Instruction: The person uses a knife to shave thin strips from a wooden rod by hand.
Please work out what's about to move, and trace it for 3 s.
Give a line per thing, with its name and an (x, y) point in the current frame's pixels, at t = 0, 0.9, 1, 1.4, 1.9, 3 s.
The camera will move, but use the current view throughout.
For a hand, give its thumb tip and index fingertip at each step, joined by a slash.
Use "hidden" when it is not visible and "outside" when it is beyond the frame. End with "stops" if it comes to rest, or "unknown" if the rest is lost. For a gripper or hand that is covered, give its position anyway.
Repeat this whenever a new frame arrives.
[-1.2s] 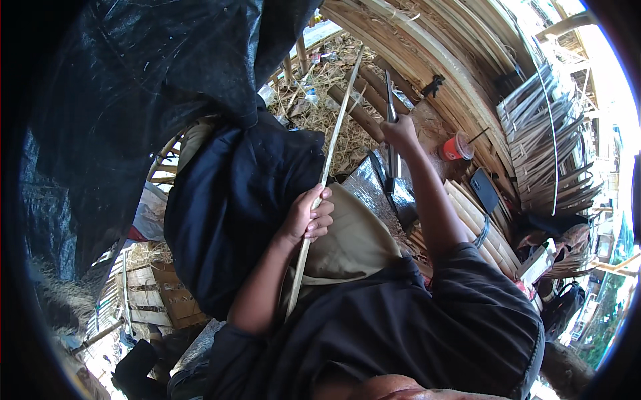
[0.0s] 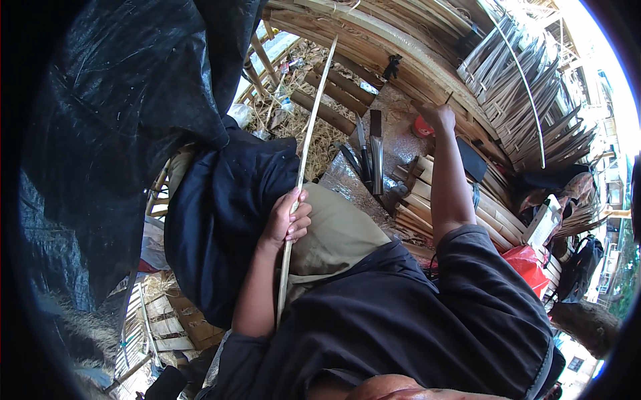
red plastic cup with black straw: (425, 125) (299, 230) (297, 234) (297, 243) (304, 241) (426, 132)
right hand: (414, 107)/(436, 107) (329, 264)/(285, 267) (331, 266)/(285, 272) (329, 278)/(281, 289) (336, 277)/(292, 284) (419, 127)/(448, 117)

